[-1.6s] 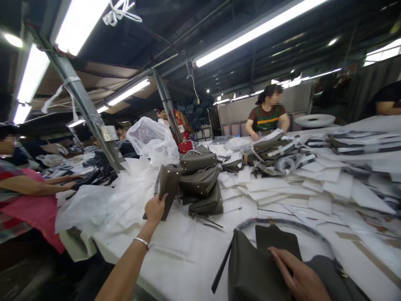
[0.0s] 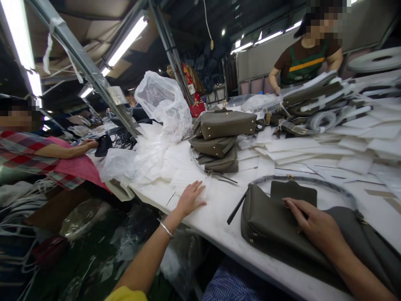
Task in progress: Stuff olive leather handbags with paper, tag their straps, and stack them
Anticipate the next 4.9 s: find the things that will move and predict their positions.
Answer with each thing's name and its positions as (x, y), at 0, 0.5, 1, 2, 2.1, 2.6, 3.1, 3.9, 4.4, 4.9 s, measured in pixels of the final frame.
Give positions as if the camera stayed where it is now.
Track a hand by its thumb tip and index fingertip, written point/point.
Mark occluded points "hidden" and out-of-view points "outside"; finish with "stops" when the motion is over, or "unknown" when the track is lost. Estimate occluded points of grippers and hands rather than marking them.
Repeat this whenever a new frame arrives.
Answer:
white tissue paper sheet: (188, 189) (209, 186) (279, 202) (363, 152) (382, 141) (287, 221) (295, 225) (301, 228) (299, 226) (297, 227)
left hand: (204, 199)/(206, 187) (204, 187)/(210, 179) (274, 227)/(294, 226) (296, 265)/(312, 247) (298, 270)/(311, 246) (295, 267)/(302, 248) (291, 268)/(299, 250) (300, 238)/(302, 220) (290, 236)/(294, 217) (289, 236)/(294, 221)
right hand: (290, 206)/(285, 202) (290, 208)/(284, 203) (311, 218)/(286, 201) unknown

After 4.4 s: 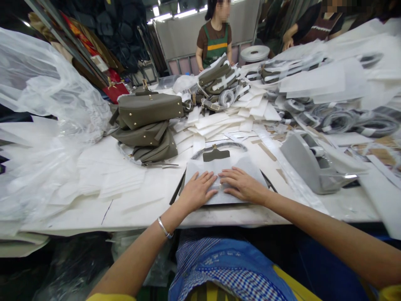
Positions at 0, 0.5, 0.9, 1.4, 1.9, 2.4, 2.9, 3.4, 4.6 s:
white tissue paper sheet: (221, 181) (218, 182) (217, 179) (218, 170) (214, 156) (215, 155) (215, 161) (217, 164) (216, 187)
left hand: (217, 191)/(218, 177) (216, 192)/(218, 179) (216, 192)/(219, 181) (214, 196)/(216, 178) (205, 176)/(206, 169) (210, 170)/(204, 170) (210, 170)/(205, 171) unknown

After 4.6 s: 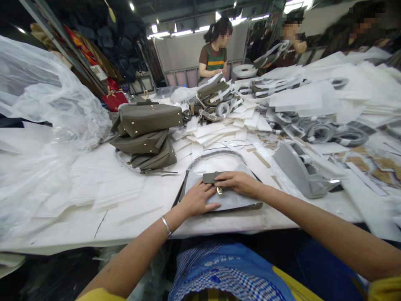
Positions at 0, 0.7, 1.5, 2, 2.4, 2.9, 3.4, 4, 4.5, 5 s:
white foam pad: hidden hidden hidden (186, 150) (197, 155) (215, 189) (215, 192) (218, 192) (223, 188) (227, 188)
left hand: (220, 206)/(219, 189) (222, 212)/(228, 202) (219, 214)/(227, 201) (219, 213)/(226, 201) (218, 212)/(226, 200) (218, 213)/(228, 200) (218, 217)/(228, 203) (229, 208)/(229, 188) (225, 209)/(226, 189) unknown
right hand: (225, 182)/(215, 184) (221, 193)/(219, 195) (205, 163)/(201, 165) (195, 149)/(194, 151) (206, 147)/(203, 147) (224, 198)/(217, 189) (227, 203)/(215, 198) (233, 193)/(229, 193) outside outside

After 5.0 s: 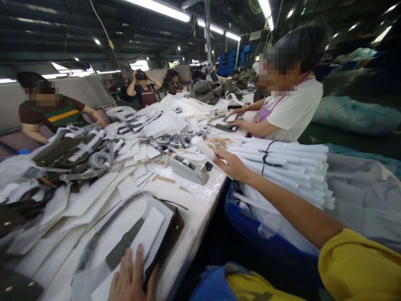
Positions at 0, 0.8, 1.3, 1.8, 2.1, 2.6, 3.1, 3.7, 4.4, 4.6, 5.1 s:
olive handbag with flap and wrapped handle: (135, 249) (142, 256) (139, 249) (137, 258) (136, 258) (136, 261) (130, 265) (119, 270) (116, 272) stops
white tissue paper sheet: (130, 253) (132, 251) (133, 250) (132, 264) (132, 267) (132, 266) (123, 274) (108, 280) (105, 280) (105, 280) (101, 285)
white foam pad: (139, 246) (142, 242) (136, 243) (137, 251) (136, 250) (136, 253) (128, 259) (111, 269) (108, 268) (108, 267) (104, 270)
white foam tube: (212, 155) (157, 281) (147, 269) (138, 284) outside outside outside outside stops
right hand: (215, 160)/(210, 155) (189, 239)/(169, 253) (179, 235)/(162, 246) (173, 225)/(156, 234) (174, 226)/(160, 234) (178, 223)/(177, 211) (158, 223)/(163, 222) (194, 176)/(193, 176) (194, 189)/(193, 190) (192, 187)/(194, 189) (183, 225)/(182, 225)

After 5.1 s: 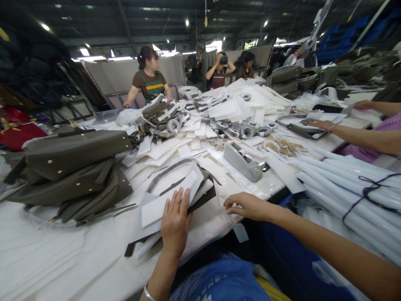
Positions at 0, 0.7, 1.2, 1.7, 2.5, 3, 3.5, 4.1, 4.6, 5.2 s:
olive handbag with flap and wrapped handle: (174, 207) (176, 205) (184, 209) (186, 212) (185, 210) stops
white tissue paper sheet: (169, 208) (174, 206) (183, 212) (186, 214) (185, 213) stops
white foam pad: (170, 201) (174, 199) (185, 204) stops
clear tape strip: hidden hidden hidden (192, 168) (190, 168) (201, 186) (203, 192) (202, 193) (204, 193) (202, 190)
left hand: (185, 210)/(187, 190) (185, 213)/(191, 192) (199, 214)/(205, 200) (202, 219)/(207, 205) (202, 217)/(206, 203) (199, 214)/(204, 199) (197, 216)/(204, 198) (198, 217)/(205, 199) (212, 207)/(205, 195) (209, 208)/(210, 196)
right hand: (227, 206)/(225, 205) (200, 202)/(196, 202) (208, 190)/(202, 189) (188, 175)/(193, 170) (189, 174)/(190, 172) (209, 190)/(198, 191) (221, 216)/(207, 207) (216, 202)/(203, 196) (215, 206)/(206, 197) (200, 189)/(194, 186)

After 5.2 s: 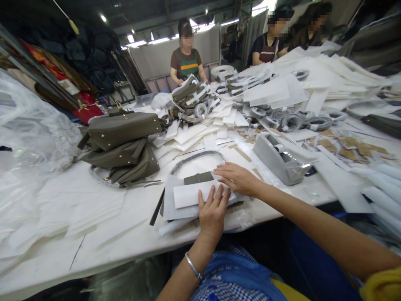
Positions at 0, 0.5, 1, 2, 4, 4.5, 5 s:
right hand: (220, 181)/(214, 177) (223, 179)/(218, 178) (250, 223)/(241, 214) (244, 221)/(237, 223) (310, 142)/(310, 152) (309, 181)/(310, 184) (259, 200)/(256, 200)

